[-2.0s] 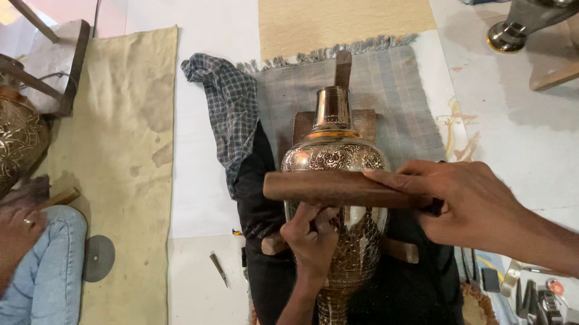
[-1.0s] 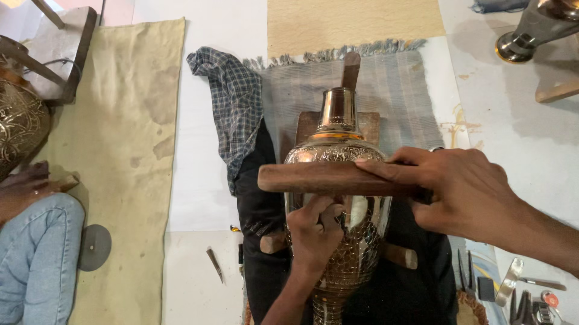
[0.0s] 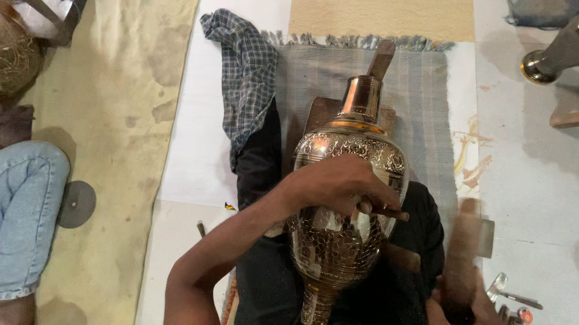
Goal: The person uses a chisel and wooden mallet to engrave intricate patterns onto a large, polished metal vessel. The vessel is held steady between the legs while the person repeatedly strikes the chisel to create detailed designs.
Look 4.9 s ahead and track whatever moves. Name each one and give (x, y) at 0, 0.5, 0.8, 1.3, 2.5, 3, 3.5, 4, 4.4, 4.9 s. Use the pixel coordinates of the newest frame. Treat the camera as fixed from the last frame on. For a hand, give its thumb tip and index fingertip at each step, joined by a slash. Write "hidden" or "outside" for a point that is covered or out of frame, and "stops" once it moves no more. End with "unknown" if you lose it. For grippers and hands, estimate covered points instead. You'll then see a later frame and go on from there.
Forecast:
long dark wooden mallet stick: (461, 257) (447, 168) (384, 166) (359, 169) (369, 155) (435, 185) (488, 250) (485, 164) (395, 164) (347, 162)
small engraving chisel: (387, 212) (378, 188) (357, 189) (351, 195) (358, 187) (389, 182) (400, 205) (397, 185) (361, 188) (356, 195)
left hand: (368, 208)/(401, 213) (356, 196)/(378, 178) (346, 189)/(357, 176) (348, 198)/(352, 181) (349, 186)/(360, 175) (364, 186)/(393, 180) (380, 199)/(411, 200) (368, 192)/(400, 182) (350, 193)/(361, 178) (348, 204)/(352, 183)
right hand: (434, 292)/(452, 258) (463, 219)/(476, 164) (461, 215)/(418, 153) (448, 199)/(388, 150) (451, 200)/(401, 128) (445, 250)/(455, 196) (457, 289)/(488, 256) (478, 224)/(495, 177) (480, 204)/(430, 140) (458, 203)/(381, 142)

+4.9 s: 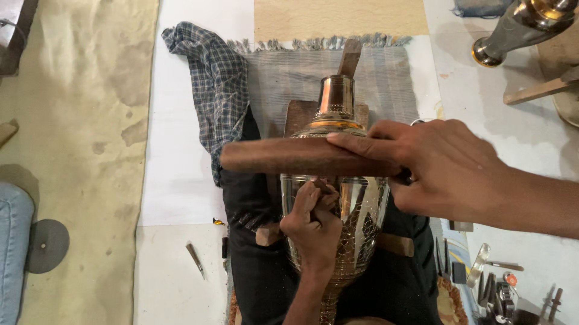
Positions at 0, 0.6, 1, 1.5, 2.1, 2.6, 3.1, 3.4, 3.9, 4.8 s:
long dark wooden mallet stick: (312, 157) (321, 147) (289, 147) (339, 146) (423, 187) (429, 181) (353, 148) (306, 144) (325, 172) (322, 152)
small engraving chisel: (324, 189) (312, 183) (313, 181) (326, 178) (357, 177) (358, 176) (331, 175) (314, 178) (316, 180) (319, 182)
left hand: (317, 199)/(318, 178) (317, 186)/(313, 178) (319, 182)/(310, 174) (320, 190)/(324, 170) (340, 179)/(368, 166) (338, 182)/(366, 165) (325, 190)/(328, 171) (318, 185)/(318, 176) (326, 190)/(325, 178) (318, 183)/(316, 171)
right hand: (416, 182)/(341, 135) (426, 168)/(359, 127) (391, 164)/(314, 118) (443, 158)/(367, 120) (424, 243)/(437, 196) (444, 224)/(454, 175) (448, 165)/(383, 125) (413, 159)/(337, 116) (408, 176)/(328, 153) (379, 171)/(310, 136)

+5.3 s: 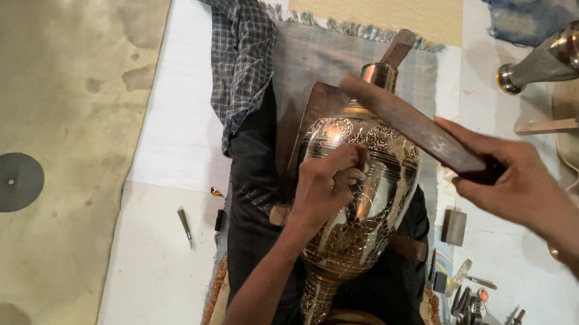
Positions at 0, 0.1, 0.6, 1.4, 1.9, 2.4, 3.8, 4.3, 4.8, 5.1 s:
long dark wooden mallet stick: (418, 128) (424, 148) (484, 220) (425, 114) (341, 137) (358, 160) (387, 126) (444, 213) (448, 117) (374, 128)
small engraving chisel: (365, 160) (367, 159) (394, 179) (360, 159) (335, 170) hidden (350, 158) (384, 183) (361, 163) (340, 159)
left hand: (355, 162)/(364, 155) (352, 165)/(370, 152) (362, 180)/(401, 174) (344, 170)/(359, 148) (338, 177)/(338, 164) (338, 181)/(332, 170) (344, 161)/(354, 153) (355, 183)/(388, 177) (341, 172)/(362, 152) (335, 176)/(340, 154)
right hand: (453, 189)/(445, 134) (444, 210)/(447, 152) (443, 259)/(473, 228) (476, 180)/(451, 120) (438, 159)/(364, 120) (435, 171)/(349, 149) (455, 171)/(419, 121) (447, 249)/(469, 223) (476, 198)/(471, 140) (459, 148)/(403, 108)

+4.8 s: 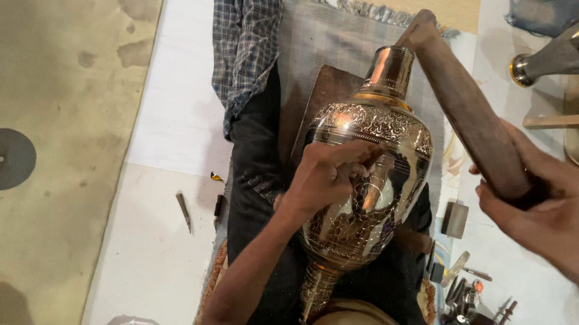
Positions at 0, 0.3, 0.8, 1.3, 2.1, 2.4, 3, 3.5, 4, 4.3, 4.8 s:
long dark wooden mallet stick: (470, 113) (390, 120) (498, 187) (492, 182) (517, 216) (523, 226) (508, 201) (412, 139) (363, 114) (418, 99) (523, 150)
small engraving chisel: (374, 156) (352, 151) (370, 140) (406, 159) (421, 184) (418, 196) (401, 193) (379, 164) (342, 153) (353, 145) (389, 159)
left hand: (352, 164)/(376, 145) (345, 168)/(353, 145) (371, 155)/(379, 133) (371, 161)/(407, 153) (402, 174)/(425, 181) (399, 180)/(404, 194) (370, 185)/(415, 180) (355, 179)/(381, 152) (332, 165)/(344, 156) (353, 159)/(360, 136) (359, 169)/(390, 147)
right hand: (491, 200)/(494, 139) (481, 148)/(425, 101) (434, 215)/(434, 197) (442, 260)/(464, 233) (439, 253)/(457, 246) (445, 257)/(475, 255) (437, 252)/(452, 242) (454, 218)/(461, 190) (465, 175)/(445, 143) (427, 179)/(426, 143) (464, 218)/(480, 206)

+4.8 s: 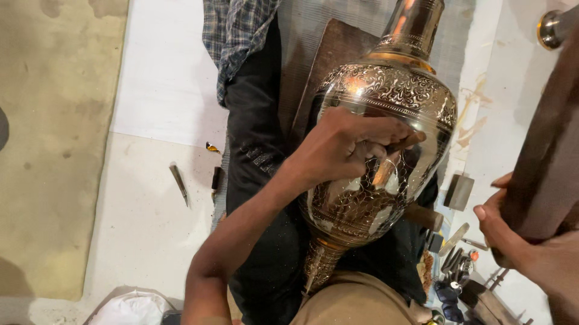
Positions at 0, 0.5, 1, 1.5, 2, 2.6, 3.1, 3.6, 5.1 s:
long dark wooden mallet stick: (552, 135) (452, 150) (527, 203) (513, 134) (394, 117) (357, 95) (420, 93) (454, 153) (355, 97)
small engraving chisel: (404, 144) (405, 158) (419, 180) (399, 155) (364, 144) (358, 137) (382, 138) (402, 164) (354, 140)
left hand: (368, 153)/(406, 130) (367, 151)/(415, 143) (387, 169)/(418, 169) (364, 157)/(400, 148) (357, 158)/(370, 132) (346, 140)/(363, 134) (352, 151)/(381, 126) (357, 157)/(400, 152) (339, 145)/(356, 135)
right hand: (477, 206)/(494, 194) (463, 231)/(480, 206) (454, 224)/(471, 223) (466, 210)/(483, 190) (481, 174)/(473, 143) (451, 160)/(433, 123) (463, 166)/(473, 141) (465, 224)/(485, 207) (447, 156)/(434, 119)

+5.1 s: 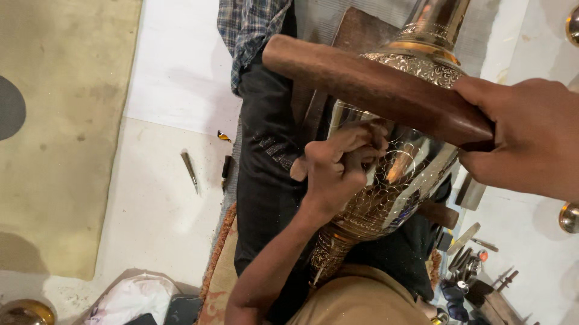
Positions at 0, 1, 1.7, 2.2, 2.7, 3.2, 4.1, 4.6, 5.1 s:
long dark wooden mallet stick: (380, 92) (445, 116) (514, 199) (398, 113) (402, 68) (373, 123) (392, 118) (404, 88) (473, 86)
small engraving chisel: (376, 137) (407, 151) (414, 176) (374, 149) (370, 147) (376, 162) (374, 156) (380, 158) (315, 155)
left hand: (360, 141)/(379, 133) (377, 153)/(408, 139) (384, 167)/(419, 168) (358, 154)/(376, 139) (359, 148)/(375, 132) (360, 155)/(385, 149) (358, 165)/(373, 140) (351, 169)/(381, 143) (318, 151)/(320, 144)
right hand: (474, 161)/(463, 120) (481, 202)/(491, 175) (499, 238)/(511, 227) (500, 179)/(485, 145) (470, 166)/(458, 125) (480, 191)/(463, 151) (480, 175)/(463, 140) (468, 174)/(462, 138) (473, 177)/(495, 150)

